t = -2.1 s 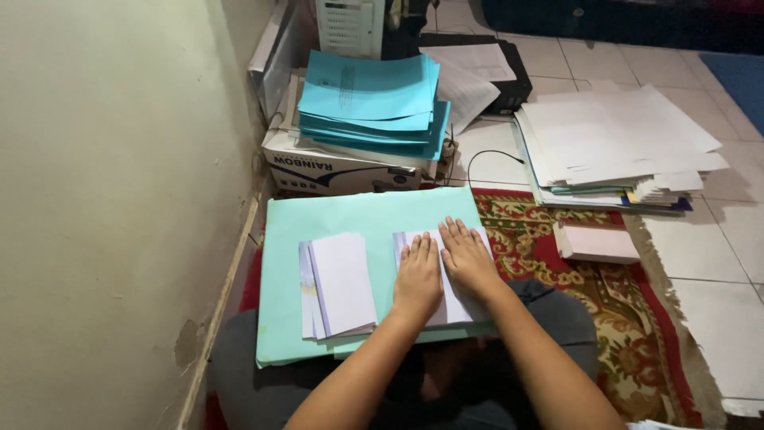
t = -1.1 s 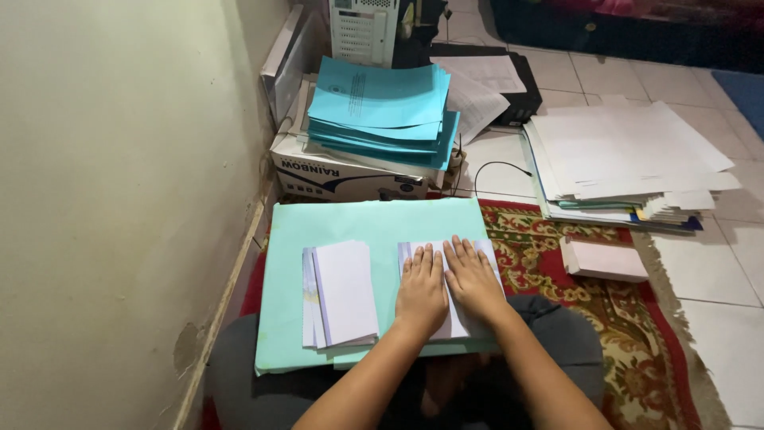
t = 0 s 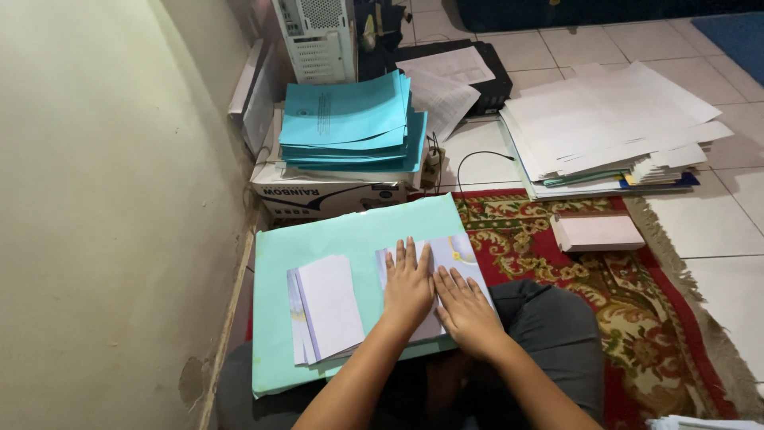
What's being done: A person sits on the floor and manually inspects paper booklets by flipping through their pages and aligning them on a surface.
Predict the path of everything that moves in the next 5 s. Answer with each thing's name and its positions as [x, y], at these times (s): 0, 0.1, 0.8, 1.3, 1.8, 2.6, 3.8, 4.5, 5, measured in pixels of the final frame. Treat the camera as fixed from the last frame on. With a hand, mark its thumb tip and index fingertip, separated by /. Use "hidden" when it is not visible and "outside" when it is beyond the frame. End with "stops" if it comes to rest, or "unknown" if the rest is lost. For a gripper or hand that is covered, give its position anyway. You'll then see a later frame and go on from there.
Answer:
lavender printed folding card: [414, 291] [413, 293] [417, 297] [335, 307] stops
lavender printed folding card: hidden hidden hidden [430, 288] [430, 288] [429, 288] [426, 286] [411, 294] [412, 295]
left hand: [433, 275]/[425, 246] [432, 289]/[425, 259] [436, 346]/[442, 308] [363, 349]/[370, 317] [442, 299]/[436, 267] [442, 301]/[429, 267] [425, 285]/[433, 269] [426, 297]/[418, 261] [423, 298]/[418, 260]
right hand: [438, 308]/[438, 274] [438, 301]/[436, 267] [456, 282]/[446, 254] [449, 279]/[446, 254] [446, 281]/[445, 268] [479, 286]/[486, 270] [439, 307]/[433, 275] [435, 286]/[423, 256] [429, 281]/[420, 253]

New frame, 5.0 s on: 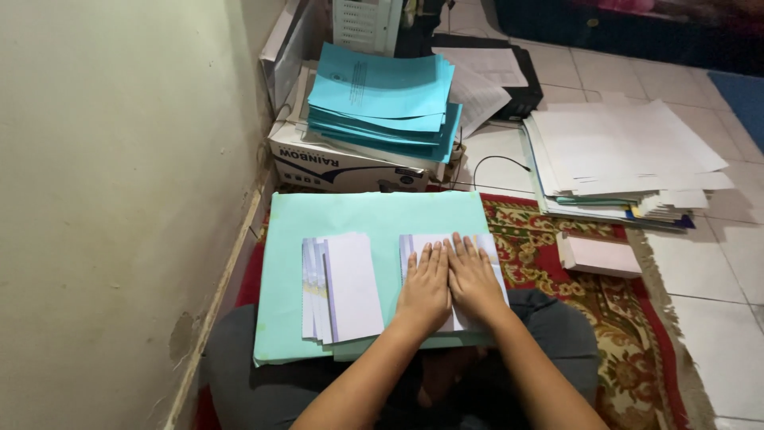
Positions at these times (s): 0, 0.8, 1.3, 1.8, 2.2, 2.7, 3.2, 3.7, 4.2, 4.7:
left hand: [443, 288]/[444, 250] [442, 284]/[444, 254] [446, 286]/[447, 255] [456, 256]/[458, 233] [451, 247]/[447, 223] [445, 244]/[442, 223] [448, 245]/[443, 226] [444, 247]/[443, 224] [452, 246]/[439, 214] [443, 244]/[439, 217]
right hand: [448, 272]/[444, 243] [453, 256]/[439, 230] [456, 275]/[447, 247] [465, 313]/[463, 279] [461, 298]/[458, 266] [471, 326]/[465, 290] [459, 254]/[455, 229] [464, 292]/[466, 256] [460, 249]/[469, 224] [465, 293]/[472, 260]

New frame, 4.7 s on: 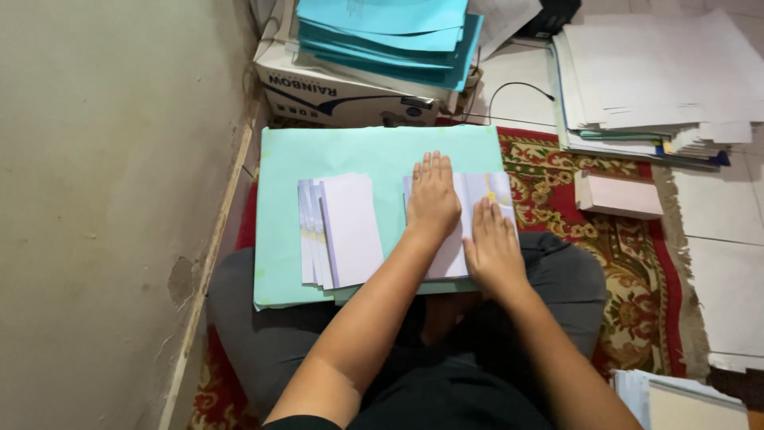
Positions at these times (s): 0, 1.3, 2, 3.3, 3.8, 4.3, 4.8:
lavender printed folding card: [438, 227] [439, 225] [436, 224] [342, 234] stops
left hand: [445, 188]/[444, 157] [472, 207]/[466, 178] [452, 277]/[457, 239] [462, 244]/[463, 206] [462, 247]/[458, 209] [478, 230]/[459, 206] [452, 232]/[456, 220]
right hand: [466, 241]/[477, 206] [466, 249]/[474, 214] [479, 236]/[475, 209] [463, 251]/[468, 213] [476, 254]/[497, 230] [493, 248]/[483, 229] [493, 244]/[474, 222]

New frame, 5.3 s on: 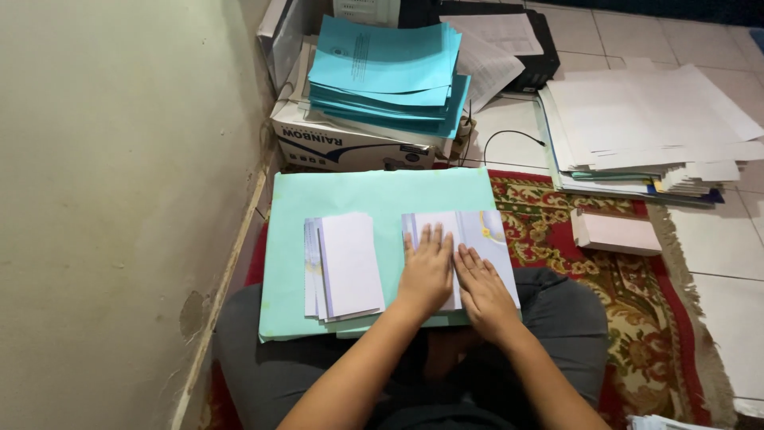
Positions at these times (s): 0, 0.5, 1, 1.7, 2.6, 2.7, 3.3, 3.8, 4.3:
left hand: [451, 263]/[451, 234] [450, 263]/[449, 231] [450, 253]/[446, 221] [451, 252]/[447, 219] [452, 247]/[460, 217] [451, 237]/[453, 211] [451, 261]/[445, 229] [449, 255]/[445, 224] [449, 254]/[446, 225]
right hand: [462, 289]/[453, 253] [455, 255]/[451, 224] [461, 270]/[457, 236] [466, 287]/[461, 252] [463, 294]/[461, 257] [462, 297]/[461, 261] [455, 243]/[454, 214] [465, 283]/[461, 250] [456, 237]/[455, 209]

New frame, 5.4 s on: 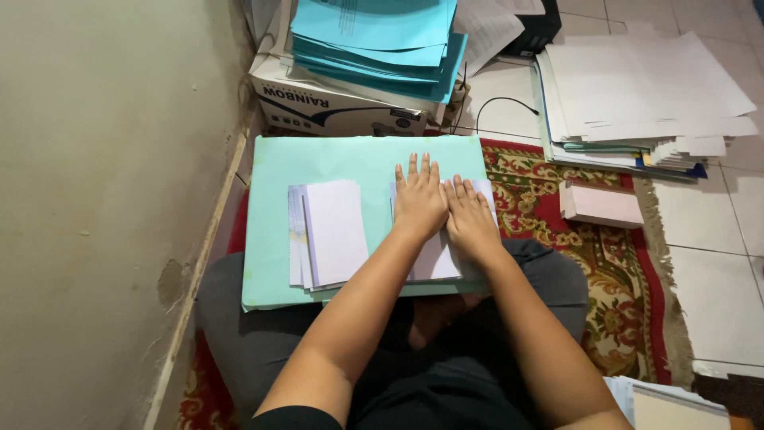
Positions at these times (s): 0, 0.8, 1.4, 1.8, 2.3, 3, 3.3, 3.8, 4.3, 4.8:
lavender printed folding card: [427, 231] [427, 230] [426, 227] [424, 231] [327, 231] stops
lavender printed folding card: hidden hidden hidden hidden [443, 224] [443, 224] [443, 224] [446, 220] [442, 244] [446, 247]
left hand: [442, 186]/[435, 165] [447, 182]/[431, 165] [450, 266]/[455, 234] [435, 283]/[454, 257] [342, 276]/[348, 246] [452, 249]/[460, 217] [447, 243]/[450, 210] [397, 233]/[395, 211] [248, 219]/[239, 226] [257, 205]/[243, 209]
right hand: [449, 215]/[447, 183] [452, 223]/[450, 189] [458, 253]/[460, 219] [466, 241]/[463, 214] [465, 241]/[459, 215] [455, 254]/[459, 219] [454, 250]/[457, 217] [496, 201]/[485, 205] [470, 228]/[473, 215] [476, 235]/[479, 224]

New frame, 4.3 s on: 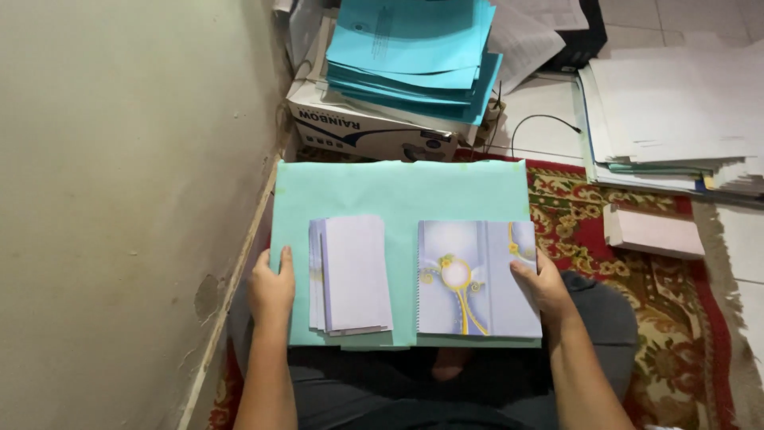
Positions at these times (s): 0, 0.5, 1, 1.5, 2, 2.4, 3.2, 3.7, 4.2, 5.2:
lavender printed folding card: [477, 277] [482, 281] [479, 276] [474, 278] [478, 267] [480, 260] [480, 259] [480, 268] [473, 267] [459, 279]
left hand: [285, 249]/[276, 254] [293, 237]/[280, 240] [295, 244]/[283, 248] [294, 250]/[279, 247] [297, 256]/[280, 248] [291, 266]/[291, 245] [468, 376]/[471, 371] [475, 285]/[461, 253] [482, 297]/[485, 264] [441, 275]/[435, 236]
right hand: [508, 262]/[511, 246] [515, 268]/[517, 257] [504, 260]/[507, 247] [502, 264]/[509, 256] [500, 250]/[507, 251] [505, 249]/[512, 249] [507, 249]/[530, 224] [508, 254]/[527, 228] [506, 259]/[530, 235] [486, 286]/[477, 267]

